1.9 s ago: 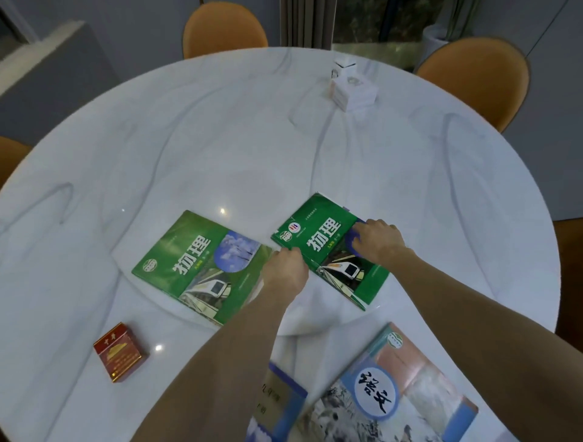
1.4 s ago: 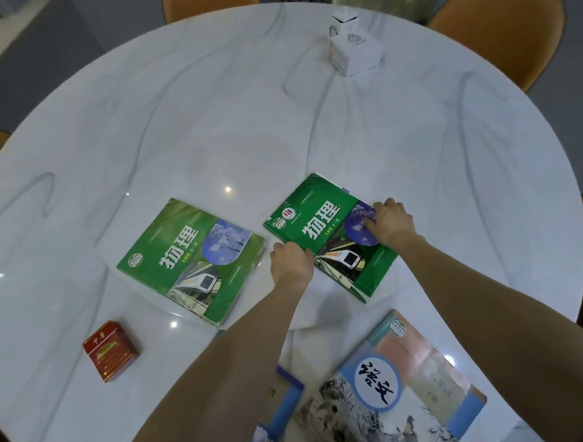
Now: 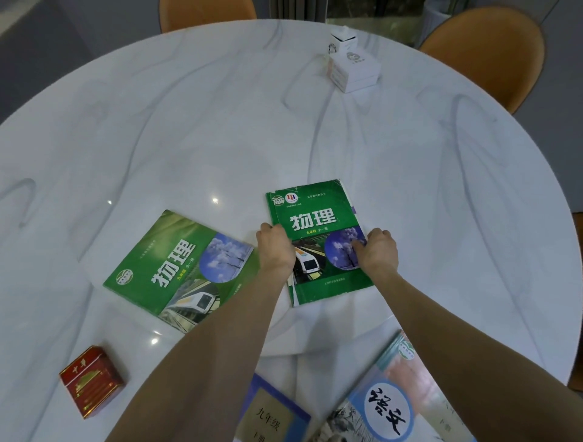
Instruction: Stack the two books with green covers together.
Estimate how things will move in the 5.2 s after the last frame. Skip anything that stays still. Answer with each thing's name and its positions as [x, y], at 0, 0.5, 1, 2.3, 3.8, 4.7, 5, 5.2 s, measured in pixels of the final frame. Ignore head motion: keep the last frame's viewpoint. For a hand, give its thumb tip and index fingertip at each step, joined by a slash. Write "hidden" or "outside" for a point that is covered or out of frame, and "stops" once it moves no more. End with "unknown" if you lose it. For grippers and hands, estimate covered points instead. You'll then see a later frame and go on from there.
light green physics textbook: [182, 273] [182, 273] [182, 273] [192, 275] [326, 237] stops
left hand: [282, 239]/[281, 235] [244, 231]/[240, 226] [166, 262]/[162, 258] [147, 290]/[126, 271] [288, 229]/[282, 213] [281, 228]/[275, 226] [281, 229]/[274, 229] [280, 233]/[276, 234]
right hand: [357, 239]/[371, 240] [327, 226]/[336, 219] [231, 231]/[234, 219] [212, 251]/[230, 239] [359, 227]/[361, 236] [361, 228]/[361, 231] [360, 228]/[361, 233] [359, 228]/[365, 230]

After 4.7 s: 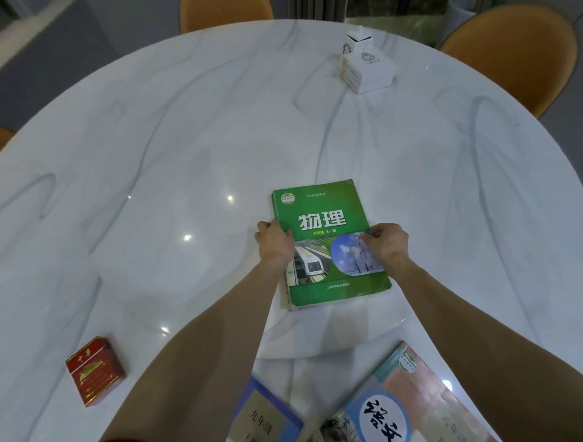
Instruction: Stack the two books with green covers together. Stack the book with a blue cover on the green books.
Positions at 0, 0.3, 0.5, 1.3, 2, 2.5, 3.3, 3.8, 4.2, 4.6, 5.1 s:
blue chemistry textbook: [260, 421] [260, 421] [260, 421] [260, 421] [260, 421] [224, 439] [231, 369] [287, 301] [328, 257] [339, 236] [332, 241]
left hand: [285, 230]/[279, 227] [285, 231]/[278, 231] [283, 235]/[280, 236] [203, 345]/[202, 330] [193, 434]/[167, 403] outside [162, 381]/[157, 380] [224, 289]/[226, 290] [271, 243]/[273, 246] [291, 225]/[289, 228] [287, 228]/[283, 234]
right hand: [366, 233]/[366, 237] [366, 233]/[366, 238] [364, 234]/[371, 236] [265, 331]/[268, 318] [270, 429]/[288, 402] [269, 440]/[290, 404] [272, 387]/[269, 394] [333, 295]/[332, 302] [366, 235]/[366, 237] [373, 209]/[374, 210] [364, 215]/[367, 221]

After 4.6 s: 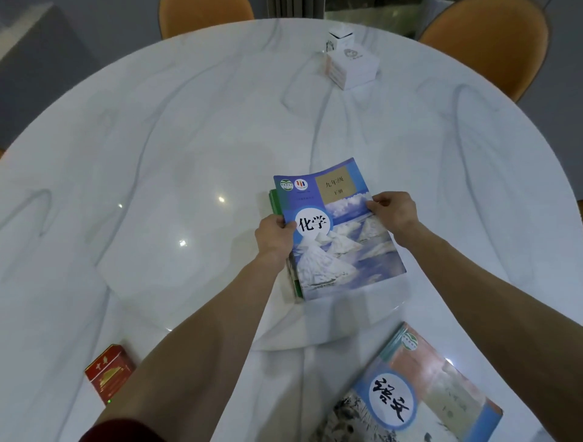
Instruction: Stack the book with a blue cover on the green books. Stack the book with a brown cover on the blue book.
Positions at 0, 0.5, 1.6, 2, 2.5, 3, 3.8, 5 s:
blue chemistry textbook: [336, 229] [330, 233] [330, 235] [327, 239] [327, 239] [327, 239] [327, 239] hidden
brown Chinese textbook: [405, 410] [405, 410] [405, 410] [405, 410] [405, 410] [405, 410] [413, 402] [339, 229]
left hand: [291, 222]/[289, 225] [287, 225]/[283, 231] [280, 225]/[278, 229] [306, 245]/[305, 243] [364, 318]/[361, 309] [376, 384]/[365, 362] [378, 367]/[385, 353] [294, 227]/[288, 225]
right hand: [367, 201]/[368, 202] [359, 207]/[362, 212] [363, 214]/[365, 226] [401, 257]/[401, 268] [434, 353]/[437, 350] outside/[452, 440] [451, 435]/[483, 424] [374, 209]/[370, 201]

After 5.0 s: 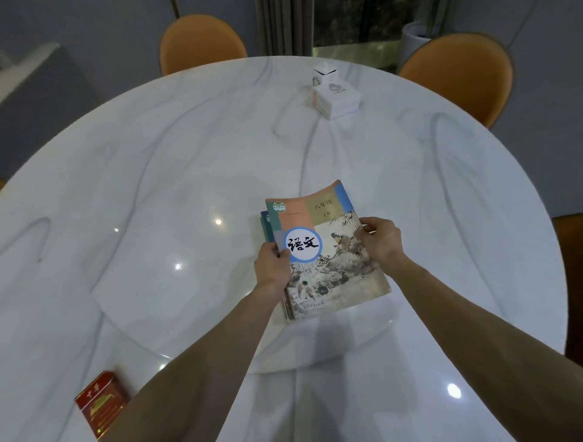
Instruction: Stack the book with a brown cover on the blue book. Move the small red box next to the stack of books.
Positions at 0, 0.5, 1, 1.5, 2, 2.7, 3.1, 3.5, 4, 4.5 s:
small red box: [103, 403] [103, 403] [103, 403] [103, 403] [103, 403] [103, 403] [103, 403] [102, 398] [114, 363] [258, 304]
left hand: [283, 249]/[278, 248] [278, 253]/[274, 257] [278, 254]/[274, 257] [258, 260]/[254, 256] [190, 285]/[188, 269] [83, 414]/[67, 383] [124, 423]/[80, 384] [122, 411]/[92, 379] [134, 382]/[105, 342] [268, 329]/[250, 281]
right hand: [358, 230]/[354, 223] [351, 236]/[351, 235] [351, 239]/[355, 244] [341, 231]/[345, 223] [242, 262]/[248, 250] [121, 384]/[122, 370] [115, 407]/[122, 393] [111, 393]/[118, 391] [128, 358]/[133, 347] [271, 307]/[267, 302]

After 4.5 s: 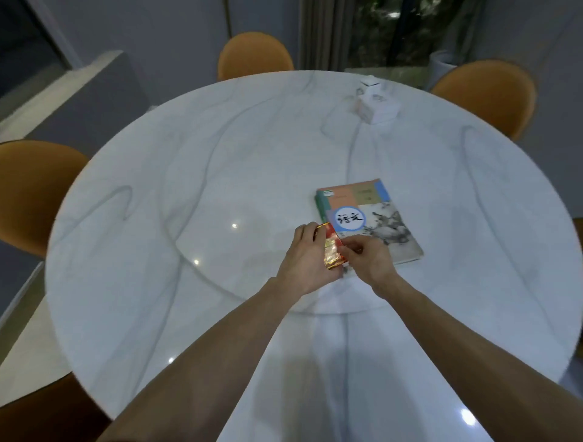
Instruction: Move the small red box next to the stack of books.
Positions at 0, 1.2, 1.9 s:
small red box: [332, 245] [517, 283] [517, 288]
left hand: [340, 264]/[324, 228] [530, 301]/[508, 271] [530, 307]/[510, 275]
right hand: [342, 248]/[337, 246] [534, 287]/[526, 285] [534, 292]/[527, 289]

